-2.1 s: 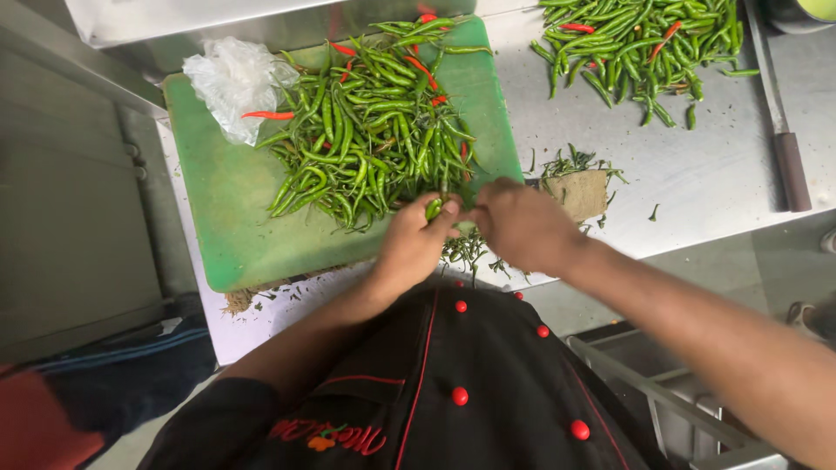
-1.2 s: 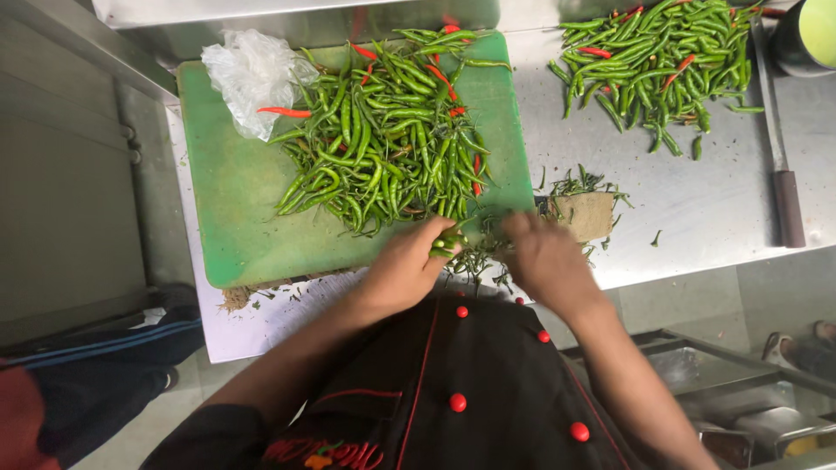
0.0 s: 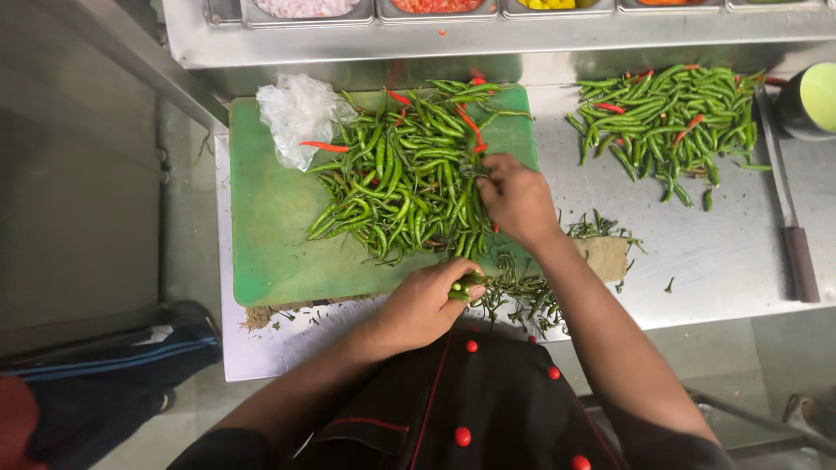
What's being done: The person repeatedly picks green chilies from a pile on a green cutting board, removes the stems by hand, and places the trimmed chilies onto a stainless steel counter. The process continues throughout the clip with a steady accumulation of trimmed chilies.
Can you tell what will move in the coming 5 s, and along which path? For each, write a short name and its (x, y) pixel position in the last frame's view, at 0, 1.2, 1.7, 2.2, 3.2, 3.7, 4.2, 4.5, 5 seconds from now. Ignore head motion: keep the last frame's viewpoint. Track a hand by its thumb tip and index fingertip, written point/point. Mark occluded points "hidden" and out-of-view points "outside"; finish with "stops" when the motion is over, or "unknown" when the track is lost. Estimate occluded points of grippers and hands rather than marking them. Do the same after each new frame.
bunch of green chilies: (464, 287) (491, 275) (501, 292) (490, 295) hidden hidden hidden hidden hidden
bunch of green chilies with one red chili: hidden hidden hidden hidden hidden hidden hidden (483, 299) (484, 263)
left hand: (478, 289)/(474, 275) (505, 283)/(510, 284) (509, 307)/(501, 308) (496, 305)/(482, 294) (468, 252)/(468, 246) (491, 274)/(483, 271) (486, 313)/(481, 306) (482, 307)/(477, 297) (477, 274)/(488, 246)
right hand: (483, 180)/(490, 157) (519, 269)/(520, 261) (539, 273)/(530, 265) (522, 264)/(528, 261) (500, 181)/(507, 161) (494, 214)/(502, 209) (506, 300)/(512, 315) (510, 279)/(519, 272) (506, 258)/(509, 256)

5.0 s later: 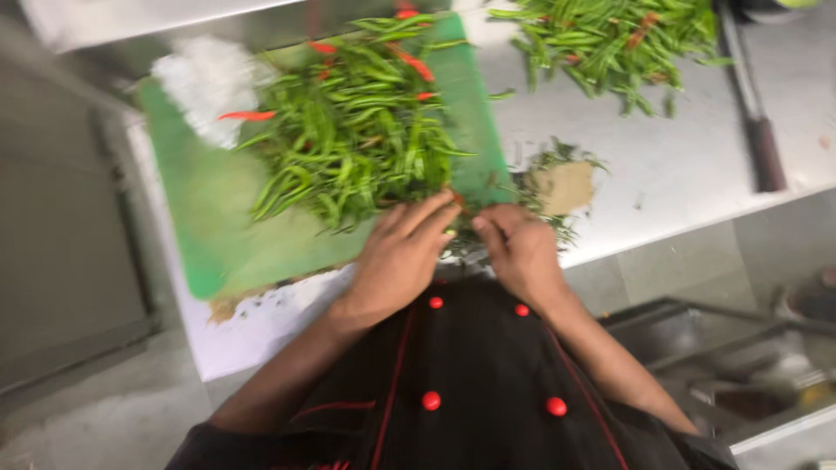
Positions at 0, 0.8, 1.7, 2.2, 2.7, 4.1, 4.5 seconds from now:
bunch of green chilies with one red chili: (451, 232) (441, 247) (478, 242) (464, 239) (417, 221) (479, 254) (403, 228)
left hand: (446, 244)/(452, 214) (444, 259)/(442, 244) (476, 250)/(456, 256) (469, 255)/(458, 259) (433, 228)/(430, 237) (465, 256)/(469, 241) (423, 235)/(424, 224)
right hand: (475, 223)/(478, 220) (497, 276)/(506, 269) (504, 232)/(513, 237) (485, 252)/(492, 254) (460, 184)/(466, 174) (496, 256)/(495, 248) (451, 232)/(463, 213)

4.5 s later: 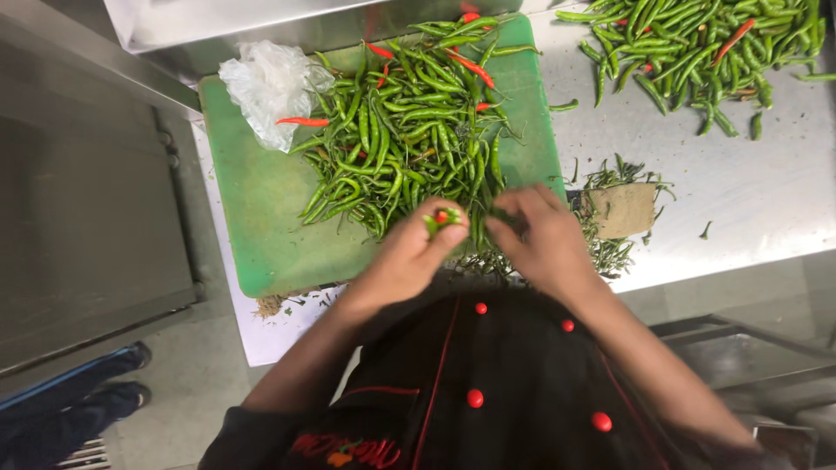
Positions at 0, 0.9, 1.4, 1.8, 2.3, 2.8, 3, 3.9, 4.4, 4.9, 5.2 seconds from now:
bunch of green chilies with one red chili: (443, 221) (479, 242) (146, 183) (503, 237) (425, 226) (458, 226) (477, 230) (438, 214) (483, 249) (457, 239) (442, 206)
left hand: (463, 228)/(464, 218) (494, 262)/(490, 267) (203, 193)/(202, 183) (476, 240)/(494, 218) (449, 236)/(452, 222) (476, 236)/(471, 226) (490, 237)/(485, 220) (449, 226)/(444, 204) (468, 251)/(482, 233) (472, 249)/(477, 226) (454, 219)/(456, 195)
right hand: (490, 227)/(504, 208) (546, 262)/(535, 269) (498, 228)/(514, 221) (512, 250)/(518, 250) (524, 251)/(528, 235) (526, 251)/(525, 247) (539, 235)/(533, 237) (505, 251)/(528, 233) (506, 243)/(512, 246) (508, 252)/(507, 251) (492, 210)/(509, 199)

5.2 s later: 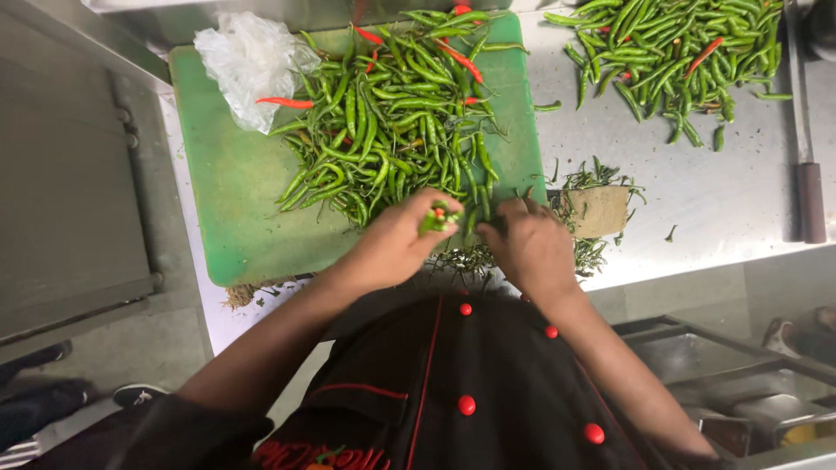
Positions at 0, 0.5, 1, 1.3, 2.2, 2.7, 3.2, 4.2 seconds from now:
bunch of green chilies with one red chili: (439, 219) (506, 259) (466, 251) (437, 223) (430, 221) (460, 277) (478, 313) (424, 282)
left hand: (450, 233)/(454, 208) (494, 249)/(520, 230) (485, 261)/(491, 244) (460, 236)/(466, 220) (449, 226)/(449, 214) (489, 286)/(493, 279) (503, 313)/(493, 307) (449, 292)/(438, 271)
right hand: (488, 225)/(505, 214) (534, 257)/(529, 261) (535, 253)/(528, 256) (497, 179)/(495, 169) (480, 197)/(490, 206) (492, 275)/(493, 268) (510, 194)/(499, 181) (497, 250)/(487, 232)

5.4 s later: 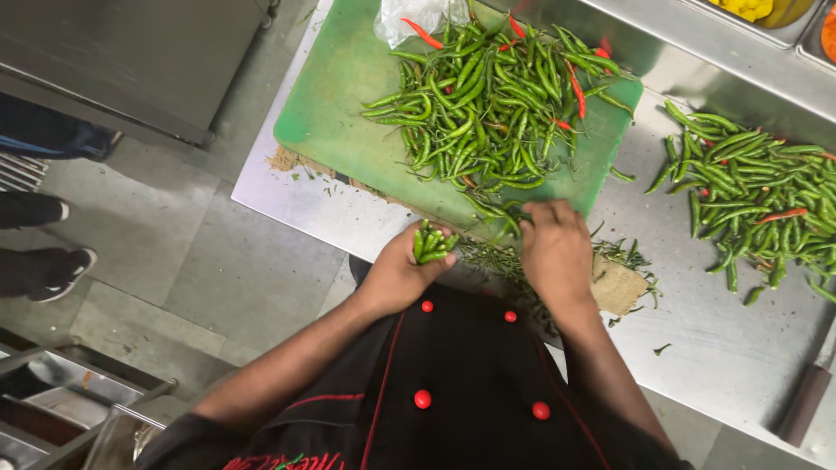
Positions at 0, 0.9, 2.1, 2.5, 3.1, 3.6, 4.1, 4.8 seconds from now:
bunch of green chilies with one red chili: (432, 244) (460, 212) (459, 240) (361, 244) (500, 217) (482, 217) (466, 245) (638, 203)
left hand: (456, 256)/(449, 234) (481, 223)/(486, 198) (471, 256)/(465, 230) (364, 253)/(374, 219) (529, 234)/(526, 222) (517, 234)/(509, 217) (492, 263)/(488, 247) (655, 229)/(674, 177)
right hand: (525, 223)/(528, 213) (525, 223)/(529, 207) (526, 216)/(531, 212) (511, 230)/(513, 218) (556, 238)/(548, 231) (505, 254)/(528, 223) (520, 271)/(518, 262) (581, 288)/(586, 283)

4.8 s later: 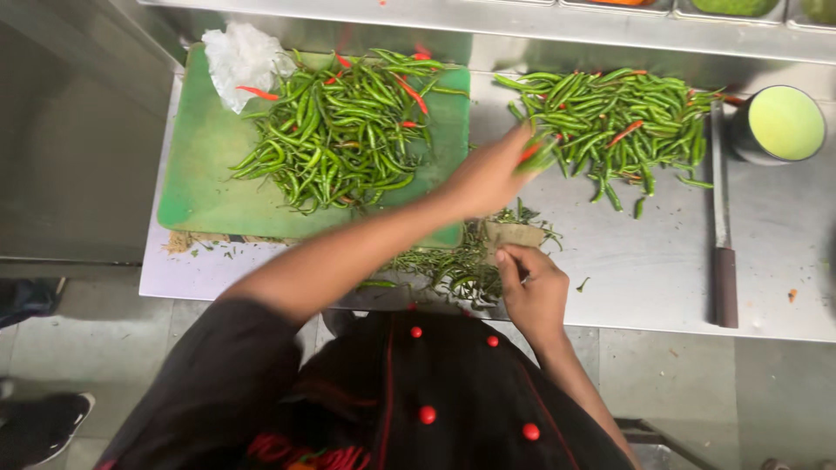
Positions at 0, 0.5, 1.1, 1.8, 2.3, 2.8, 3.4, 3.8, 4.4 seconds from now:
bunch of green chilies with one red chili: (536, 153) (574, 102) (574, 102) (574, 102) (574, 102) hidden hidden hidden hidden
short green chili: (500, 135) (500, 135) (517, 122) hidden hidden hidden hidden hidden hidden
small bunch of green chilies: hidden hidden hidden hidden (418, 223) (433, 219) (434, 232) (439, 231) (358, 221)
left hand: (543, 172)/(539, 120) (200, 67)/(216, 116) (233, 157)/(204, 182) unknown
right hand: (500, 250)/(505, 244) (496, 288)/(496, 272) (520, 126)/(528, 121) (419, 207)/(416, 199) (435, 212)/(435, 206) (450, 211)/(444, 209) (512, 228)/(503, 217) (445, 236)/(450, 229) (413, 235)/(413, 222)

